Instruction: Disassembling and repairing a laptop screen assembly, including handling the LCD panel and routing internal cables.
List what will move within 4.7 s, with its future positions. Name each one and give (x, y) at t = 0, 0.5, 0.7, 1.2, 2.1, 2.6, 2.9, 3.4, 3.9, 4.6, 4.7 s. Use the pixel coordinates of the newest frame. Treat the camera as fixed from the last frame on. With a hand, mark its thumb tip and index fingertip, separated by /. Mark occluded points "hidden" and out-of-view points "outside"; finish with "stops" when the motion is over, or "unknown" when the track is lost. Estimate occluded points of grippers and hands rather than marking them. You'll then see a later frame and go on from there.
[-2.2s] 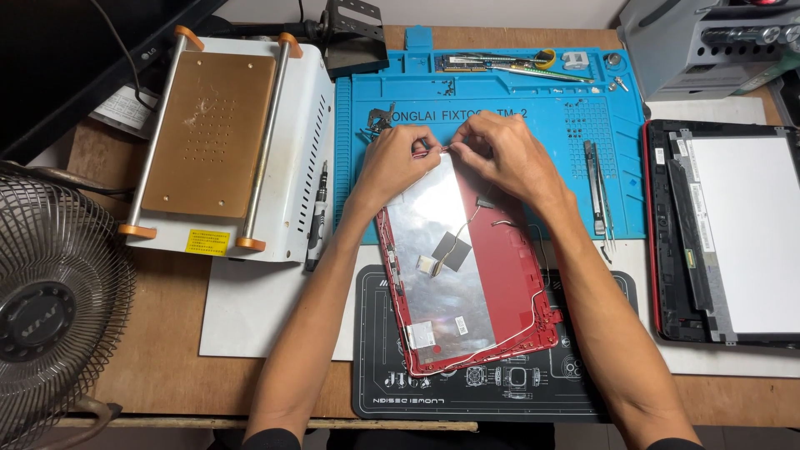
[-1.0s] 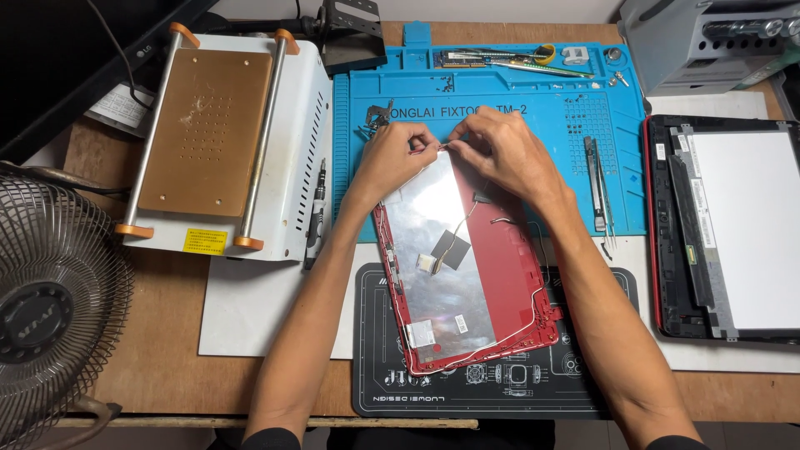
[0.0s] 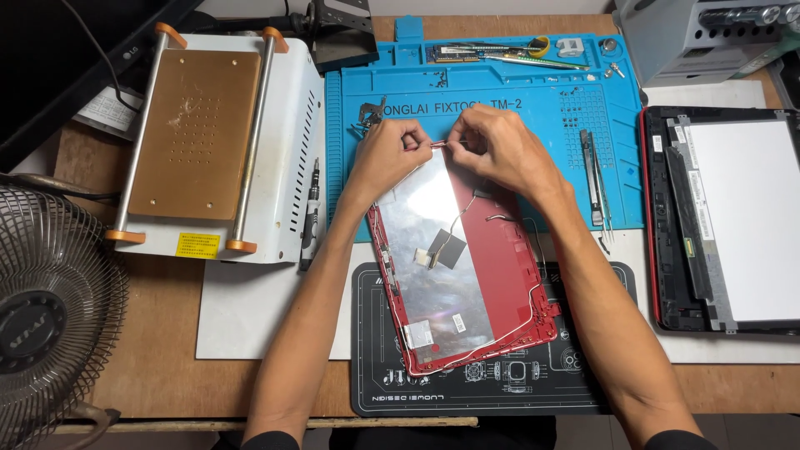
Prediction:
right hand: (450, 149)/(457, 146) (449, 145)/(453, 142) (448, 146)/(449, 142) (444, 150)/(445, 147) (441, 155)/(444, 152) (441, 154)/(441, 152) (440, 155)/(441, 152) (443, 154)/(444, 152) (447, 147)/(449, 145) (445, 157)/(450, 155) (443, 158)/(449, 156)

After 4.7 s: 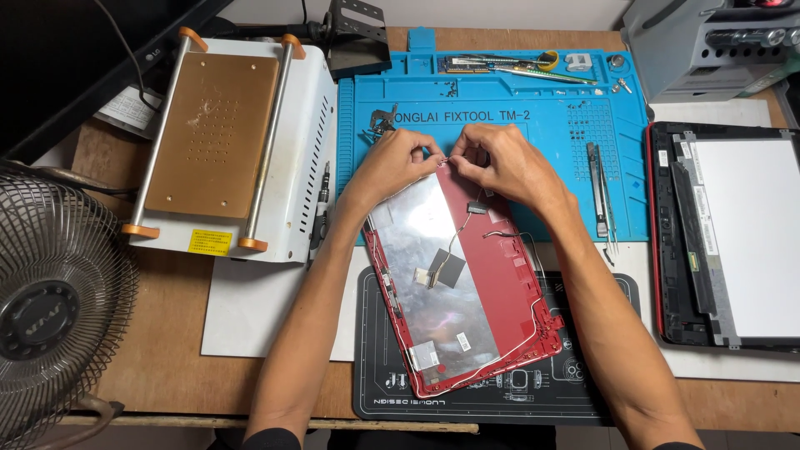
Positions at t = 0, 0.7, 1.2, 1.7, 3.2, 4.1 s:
red laptop screen back cover: (461, 274) (460, 277) (460, 277) (461, 278) (461, 277) (477, 251)
thin display cable with connectors: (469, 220) (466, 222) (466, 222) (466, 222) (466, 215) (472, 202)
left hand: (437, 162)/(439, 168) (436, 164)/(434, 170) (435, 166)/(433, 170) (439, 168)/(432, 170) (441, 160)/(445, 164) (428, 147)/(440, 148)
right hand: (453, 164)/(458, 163) (450, 165)/(455, 165) (449, 166)/(455, 164) (451, 166)/(456, 164) (455, 159)/(454, 156) (458, 154)/(452, 135)

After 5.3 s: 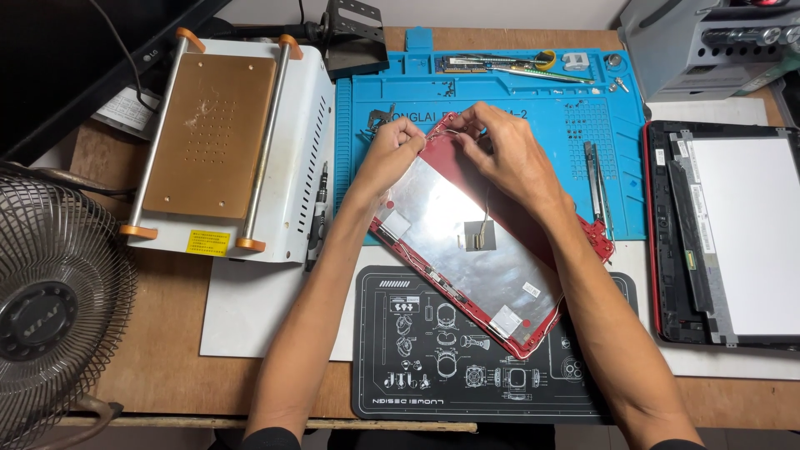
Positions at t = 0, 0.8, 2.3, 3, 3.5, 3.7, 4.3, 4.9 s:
red laptop screen back cover: (484, 234) (483, 250) (478, 261) stops
thin display cable with connectors: (486, 198) (487, 203) (482, 211) stops
left hand: (418, 144)/(427, 144) (421, 166)/(441, 156) (422, 173)/(425, 171) (428, 174)/(421, 179) (424, 171)/(421, 176) (425, 171)/(421, 176) (427, 168)/(423, 172) (426, 165)/(428, 165)
right hand: (459, 141)/(454, 128) (451, 148)/(453, 142) (443, 160)/(443, 158) (443, 170)/(448, 167) (439, 168)/(446, 168) (438, 168)/(444, 167) (436, 167)/(438, 165) (444, 156)/(443, 152)

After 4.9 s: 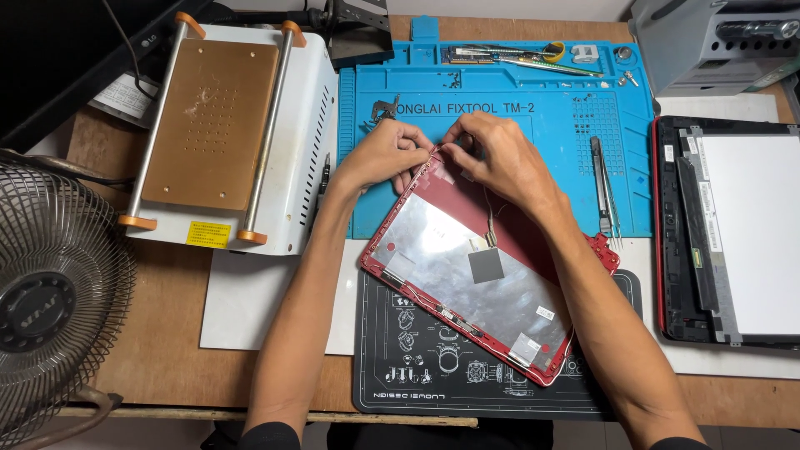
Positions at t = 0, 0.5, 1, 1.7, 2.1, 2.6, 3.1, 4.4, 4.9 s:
right hand: (450, 150)/(449, 146) (449, 152)/(450, 149) (445, 167)/(449, 162) (444, 168)/(449, 163) (442, 169)/(445, 165) (442, 167)/(446, 164) (443, 168)/(445, 165) (439, 173)/(438, 168) (445, 174)/(443, 171)

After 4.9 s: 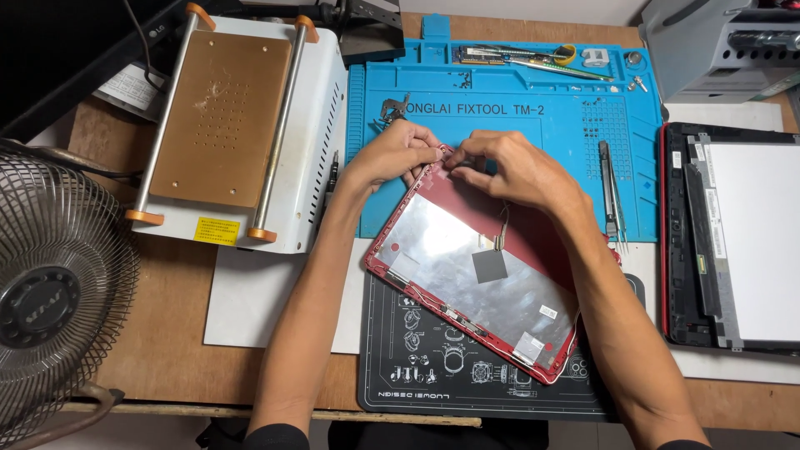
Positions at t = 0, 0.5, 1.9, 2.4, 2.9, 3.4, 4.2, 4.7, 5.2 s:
left hand: (438, 157)/(443, 159) (441, 158)/(444, 159) (442, 161)/(444, 155) (444, 162)/(445, 155) (446, 163)/(444, 156) (443, 165)/(443, 157) (444, 167)/(442, 159) (447, 170)/(442, 161) (450, 172)/(441, 161)
right hand: (455, 174)/(452, 171) (458, 171)/(459, 167) (457, 167)/(461, 162) (458, 170)/(462, 164) (461, 170)/(462, 165) (467, 164)/(466, 160) (466, 173)/(469, 169) (464, 175)/(471, 171) (459, 183)/(466, 179)

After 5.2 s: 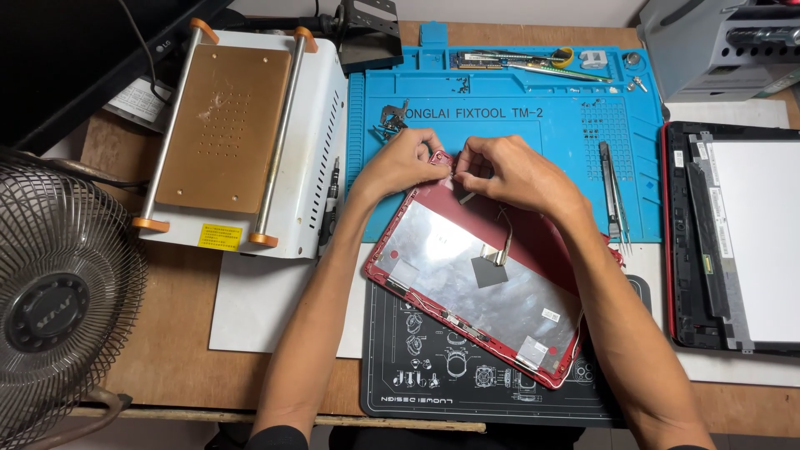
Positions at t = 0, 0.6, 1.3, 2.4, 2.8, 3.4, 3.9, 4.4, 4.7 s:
right hand: (458, 185)/(465, 181) (466, 177)/(465, 167) (470, 171)/(470, 166) (468, 169)/(468, 169) (465, 166)/(465, 165) stops

